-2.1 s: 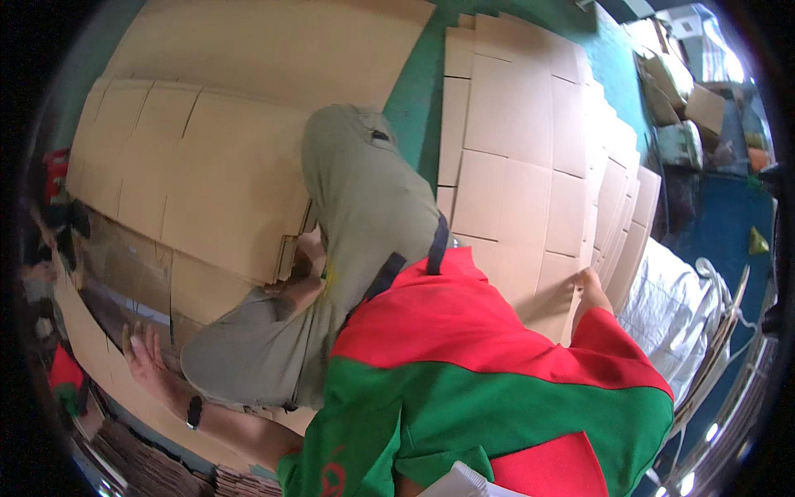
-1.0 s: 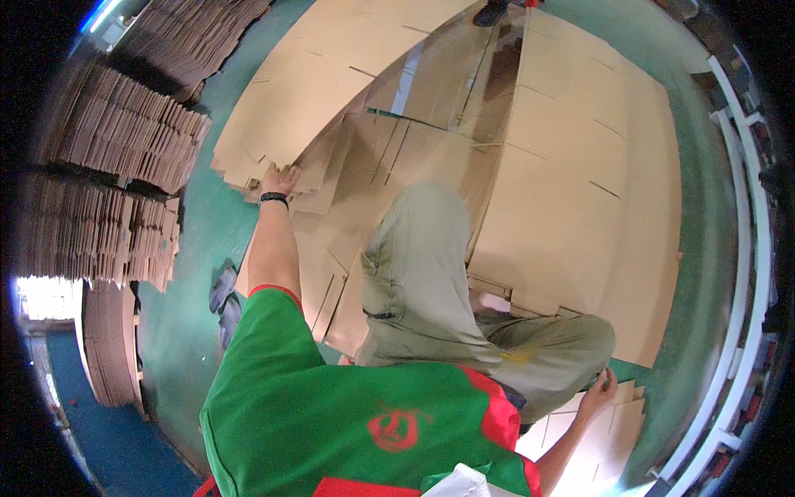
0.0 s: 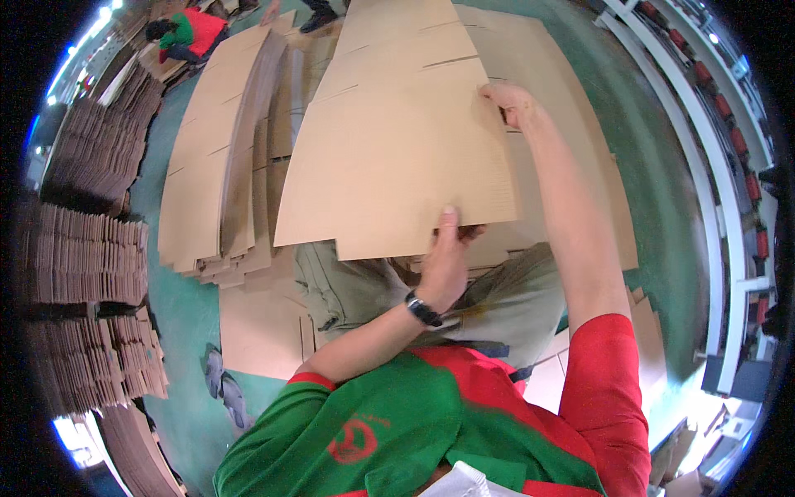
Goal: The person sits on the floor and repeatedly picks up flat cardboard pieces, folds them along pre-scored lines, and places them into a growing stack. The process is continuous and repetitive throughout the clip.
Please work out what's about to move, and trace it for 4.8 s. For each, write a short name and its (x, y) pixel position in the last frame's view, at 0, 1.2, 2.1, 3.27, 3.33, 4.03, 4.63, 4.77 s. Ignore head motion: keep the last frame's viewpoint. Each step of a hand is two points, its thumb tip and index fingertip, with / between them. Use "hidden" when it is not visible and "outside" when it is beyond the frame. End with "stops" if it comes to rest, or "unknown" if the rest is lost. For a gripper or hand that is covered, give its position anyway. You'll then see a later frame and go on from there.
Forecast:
flat slotted cardboard sheet: (397, 130) (625, 386) (549, 404) (622, 350) stops
flat slotted cardboard sheet: (209, 143) (209, 143) (209, 143) (270, 145) (274, 142) (441, 151) (456, 158) (457, 160)
left hand: (447, 207)/(463, 205) (492, 193)/(492, 184) (459, 157)/(454, 147) (250, 215)/(254, 214) (262, 206)/(265, 204) (525, 304)/(526, 300) (389, 198)/(383, 194) (389, 201)/(387, 199)
right hand: (476, 91)/(474, 96) (625, 478)/(625, 475) outside (534, 201)/(533, 192) (500, 174)/(496, 169) (532, 174)/(528, 172) (533, 207)/(539, 204) (534, 212)/(541, 206)

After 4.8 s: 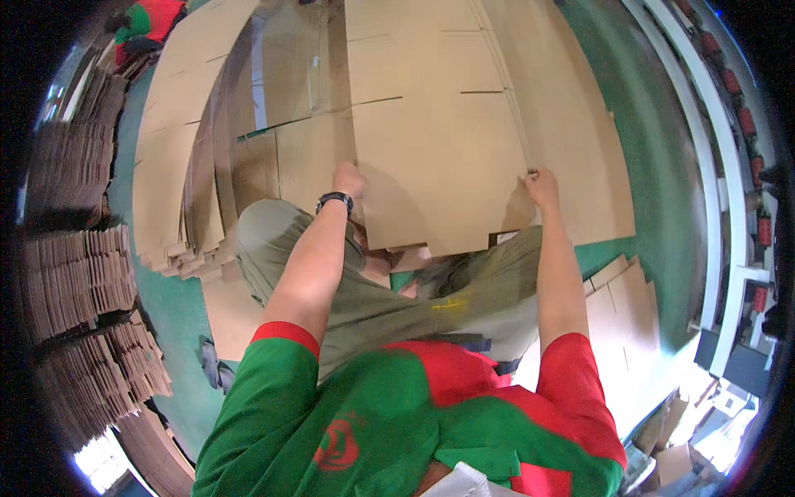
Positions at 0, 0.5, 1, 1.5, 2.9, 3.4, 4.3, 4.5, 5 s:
flat slotted cardboard sheet: (174, 130) (174, 130) (174, 130) (179, 152) (450, 121) (446, 111) (435, 111) stops
flat slotted cardboard sheet: hidden hidden hidden hidden (175, 124) (175, 124) (175, 124) (175, 124) (214, 111)
left hand: (359, 175)/(357, 172) (371, 173)/(367, 177) (305, 104)/(303, 104) (198, 225)/(206, 228) (385, 188)/(375, 189) (390, 191)/(374, 194) (363, 151)/(345, 144) (210, 167)/(202, 173) (188, 219)/(192, 218)
right hand: (523, 178)/(531, 171) (525, 179)/(533, 166) (527, 172)/(539, 163) (533, 170)/(539, 161) (529, 195)/(536, 195) (527, 191)/(535, 181) (529, 181)/(539, 170) (532, 180)/(542, 169) (502, 170)/(508, 156)

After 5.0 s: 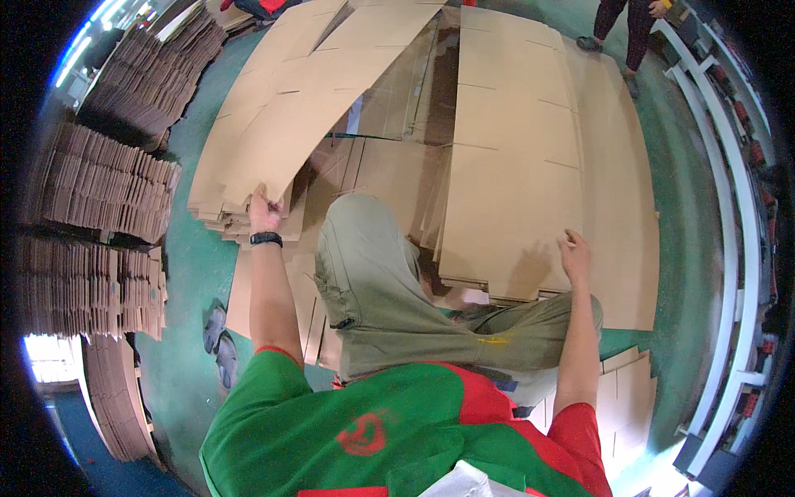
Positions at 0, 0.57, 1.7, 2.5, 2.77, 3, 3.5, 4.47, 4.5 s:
flat slotted cardboard sheet: (325, 97) (487, 135) (522, 177) (522, 183) (522, 183) (520, 184) (518, 157) stops
flat slotted cardboard sheet: (242, 106) (242, 106) (242, 106) (242, 106) (242, 106) (242, 106) (242, 106) (279, 90) (282, 89)
left hand: (263, 183)/(268, 184) (553, 226)/(553, 223) (464, 234)/(451, 234) (463, 234)/(449, 234) (462, 234)/(449, 232) (461, 234)/(448, 231) (468, 195)/(453, 186) (240, 190)/(247, 196) (240, 189)/(249, 196)
right hand: (560, 239)/(567, 229) (567, 191)/(564, 184) (568, 265)/(579, 256) (570, 264)/(584, 254) (568, 265)/(581, 258) (566, 266)/(578, 260) (581, 253)/(599, 246) (607, 256)/(612, 257) (607, 256)/(611, 257)

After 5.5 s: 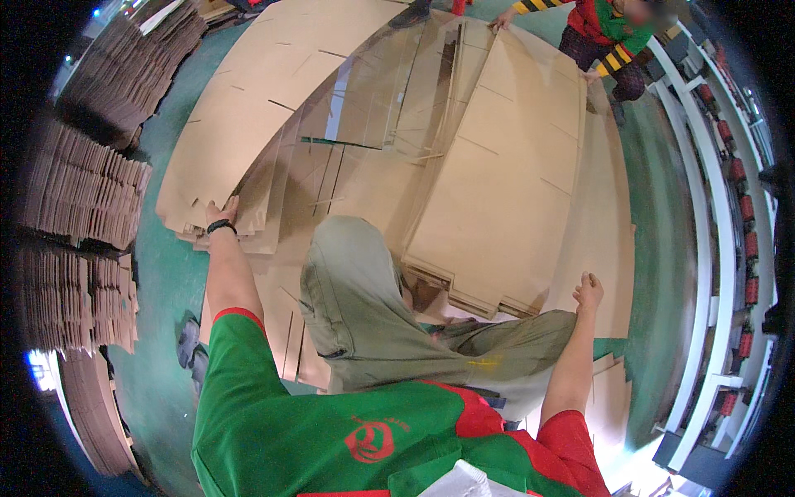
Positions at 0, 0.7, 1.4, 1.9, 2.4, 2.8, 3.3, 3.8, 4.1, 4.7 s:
flat slotted cardboard sheet: (255, 99) (332, 105) (644, 321) (680, 448) (600, 474) (557, 490) (548, 449) (551, 470) (533, 453) (598, 453)
flat slotted cardboard sheet: hidden (267, 89) (267, 89) (267, 89) (267, 89) (267, 89) (267, 89) (267, 89) (267, 89) (302, 139)
left hand: (209, 199)/(219, 199) (278, 212)/(284, 191) (498, 381)/(501, 359) (494, 343)/(492, 334) (535, 297)/(535, 279) (516, 265)/(515, 252) (492, 248)/(491, 233) (490, 245)/(485, 232) (490, 248)/(488, 236) (249, 200)/(217, 205)
right hand: (585, 273)/(589, 274) (513, 165)/(496, 162) (644, 142)/(639, 135) (731, 362)/(731, 350) (643, 488)/(648, 483) outside outside outside outside (587, 383)/(595, 380)

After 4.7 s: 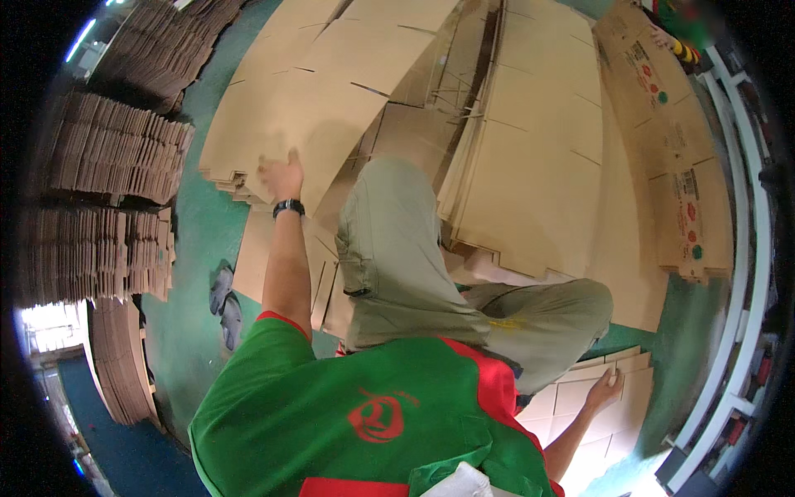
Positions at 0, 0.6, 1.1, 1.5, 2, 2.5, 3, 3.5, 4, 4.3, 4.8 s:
flat slotted cardboard sheet: (342, 93) (353, 74) (501, 117) (608, 241) (628, 330) (650, 326) (650, 313) (633, 449) (567, 483) (568, 453) (600, 416)
flat slotted cardboard sheet: hidden (345, 63) (345, 63) (345, 63) (345, 63) (345, 63) (345, 63) (345, 63) (345, 63) (345, 63) (430, 98)
left hand: (288, 150)/(257, 154) (293, 164)/(298, 170) (551, 212)/(546, 204) (531, 425)/(548, 400) (559, 218)/(550, 217) (567, 220)/(566, 226) (576, 269)/(581, 266) (548, 218)/(549, 222) (525, 179)/(525, 179) (535, 182)/(538, 178) (342, 140)/(331, 144)
right hand: (610, 370)/(619, 369) (527, 209)/(529, 200) (580, 166)/(574, 159) (682, 301)/(684, 280) (710, 387)/(716, 365) (710, 424)/(724, 398) (719, 343)/(716, 345) outside outside outside (522, 455)/(537, 459)

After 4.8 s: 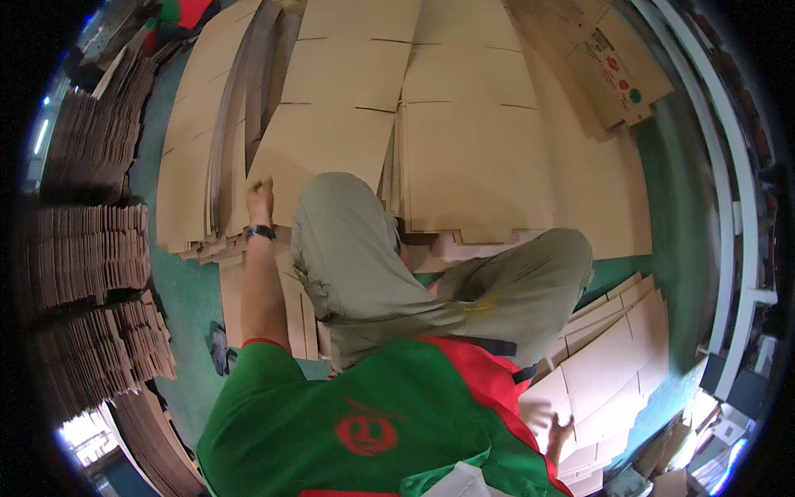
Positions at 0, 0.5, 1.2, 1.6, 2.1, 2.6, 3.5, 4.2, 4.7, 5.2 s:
flat slotted cardboard sheet: (338, 106) (327, 126) (334, 55) (466, 108) (471, 127) (471, 137) (470, 131) (466, 118) (503, 115) (695, 130)
left hand: (271, 176)/(264, 182) (288, 211)/(285, 224) (229, 137)/(234, 131) (466, 211)/(463, 203) (431, 185)/(412, 186) (403, 180)/(396, 179) (396, 196)/(385, 187) (393, 205)/(383, 194) (435, 191)/(425, 181) (472, 101)/(497, 117)
right hand: (555, 415)/(571, 414) (503, 398)/(516, 390) (580, 233)/(590, 218) (573, 183)/(564, 175) (561, 205)/(561, 197) (552, 188)/(558, 194) (538, 183)/(542, 194) (534, 187)/(540, 194) (569, 135)/(578, 132) unknown

